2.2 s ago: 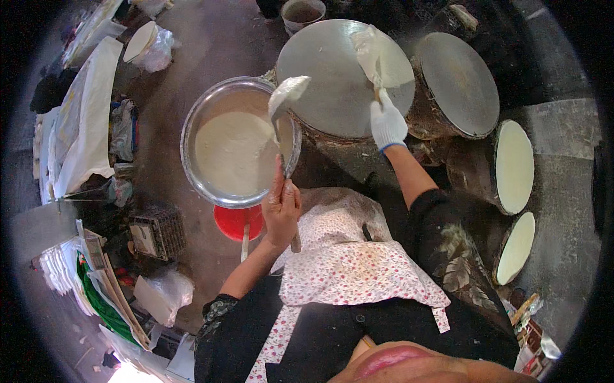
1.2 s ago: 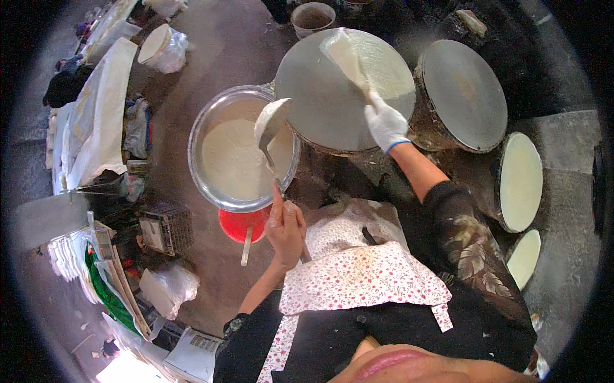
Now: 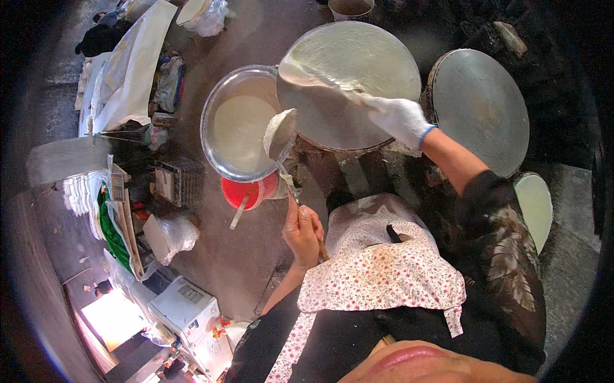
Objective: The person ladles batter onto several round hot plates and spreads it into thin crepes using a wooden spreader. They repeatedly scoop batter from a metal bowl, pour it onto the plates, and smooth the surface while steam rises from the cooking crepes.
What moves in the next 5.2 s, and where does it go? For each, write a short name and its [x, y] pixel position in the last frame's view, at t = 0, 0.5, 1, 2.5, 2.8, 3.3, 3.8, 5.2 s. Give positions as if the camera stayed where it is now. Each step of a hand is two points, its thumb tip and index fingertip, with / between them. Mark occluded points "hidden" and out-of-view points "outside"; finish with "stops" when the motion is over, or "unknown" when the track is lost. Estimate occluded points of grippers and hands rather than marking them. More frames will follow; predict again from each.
metal ladle with wooden handle: [287, 179] [292, 183] [289, 185] [185, 162] [201, 178] [219, 182] [231, 179] [268, 155]
long flat wooden spreader: [331, 83] [367, 52] [320, 87] [271, 122] [353, 129] [364, 121] [339, 128] [391, 116]
left hand: [303, 209]/[289, 187] [306, 211]/[293, 191] [302, 213]/[292, 195] [211, 197]/[189, 171] [216, 205]/[204, 182] [228, 212]/[219, 188] [238, 213]/[228, 185] [268, 199]/[267, 170]
right hand: [371, 110]/[364, 95] [383, 91]/[381, 79] [372, 111]/[370, 98] [291, 165]/[278, 139] [348, 162]/[358, 139] [356, 165]/[362, 142] [347, 170]/[350, 149] [379, 171]/[391, 156]

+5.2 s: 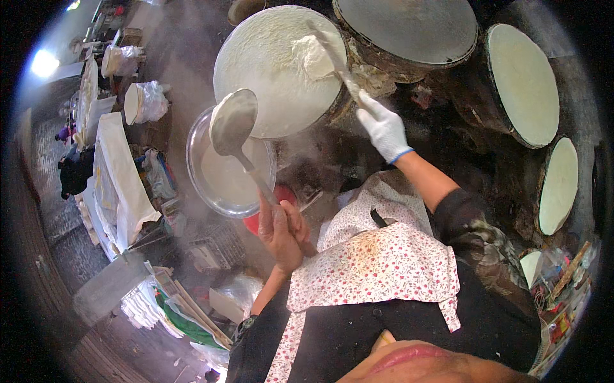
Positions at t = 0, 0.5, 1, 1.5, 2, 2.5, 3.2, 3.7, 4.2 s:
metal ladle with wooden handle: [249, 168] [243, 122] [284, 131] [250, 165] [225, 146] [348, 19] [418, 15] outside [310, 45]
long flat wooden spreader: [336, 62] [297, 71] [316, 76] [330, 92] [322, 80] [422, 46] [464, 65] [444, 43] [428, 19]
left hand: [275, 207]/[259, 182] [247, 137]/[241, 118] [286, 142]/[283, 125] [249, 187]/[252, 184] [215, 156]/[216, 176] [336, 23]/[330, 32] [410, 33]/[417, 15] [320, 21]/[311, 2] [315, 81]/[308, 52]
right hand: [363, 116]/[365, 96] [337, 101]/[332, 88] [354, 107]/[351, 92] [363, 119]/[359, 99] [345, 116]/[344, 96] [438, 96]/[440, 70] [454, 118]/[464, 109] [438, 72]/[446, 65] [427, 59]/[433, 49]

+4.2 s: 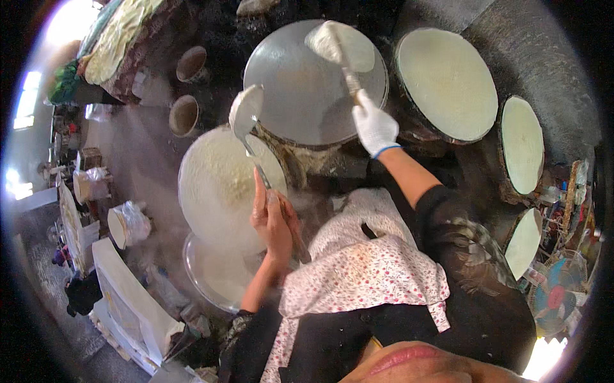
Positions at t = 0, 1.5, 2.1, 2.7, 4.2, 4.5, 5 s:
metal ladle with wooden handle: [255, 161] [282, 169] [292, 187] [301, 195] [249, 208] [194, 265] [246, 253]
long flat wooden spreader: [345, 65] [289, 68] [287, 74] [305, 76] [346, 89] [235, 129] [264, 130]
left hand: [273, 194]/[256, 167] [307, 200]/[283, 182] [320, 212]/[292, 198] [326, 218]/[303, 205] [285, 231]/[248, 212] [236, 284]/[195, 269] [266, 280]/[246, 261]
right hand: [360, 106]/[362, 92] [331, 89]/[322, 79] [331, 86]/[323, 77] [335, 92]/[324, 86] [392, 133]/[381, 112] [272, 165]/[257, 142] [295, 164]/[286, 141]

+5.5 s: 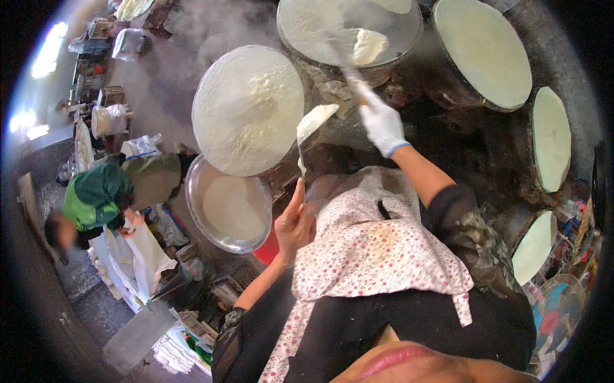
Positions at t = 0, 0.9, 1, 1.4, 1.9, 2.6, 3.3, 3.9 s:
metal ladle with wooden handle: [302, 168] [350, 150] [352, 150] [355, 146] [354, 138] [343, 138] [313, 150] [312, 167]
long flat wooden spreader: [348, 69] [384, 43] [370, 76] [390, 54] [416, 34] [384, 8] [367, 25] [372, 17]
left hand: [308, 207]/[298, 181] [371, 193]/[346, 165] [374, 191]/[347, 163] [377, 186]/[352, 158] [374, 181]/[350, 149] [363, 181]/[339, 153] [331, 190]/[309, 162] [330, 208]/[308, 180]
right hand: [359, 102]/[355, 81] [410, 77]/[401, 59] [408, 94]/[398, 74] [417, 87]/[411, 71] [425, 79]/[429, 63] [408, 43]/[404, 35] [398, 62]/[396, 50] [397, 53]/[394, 41]

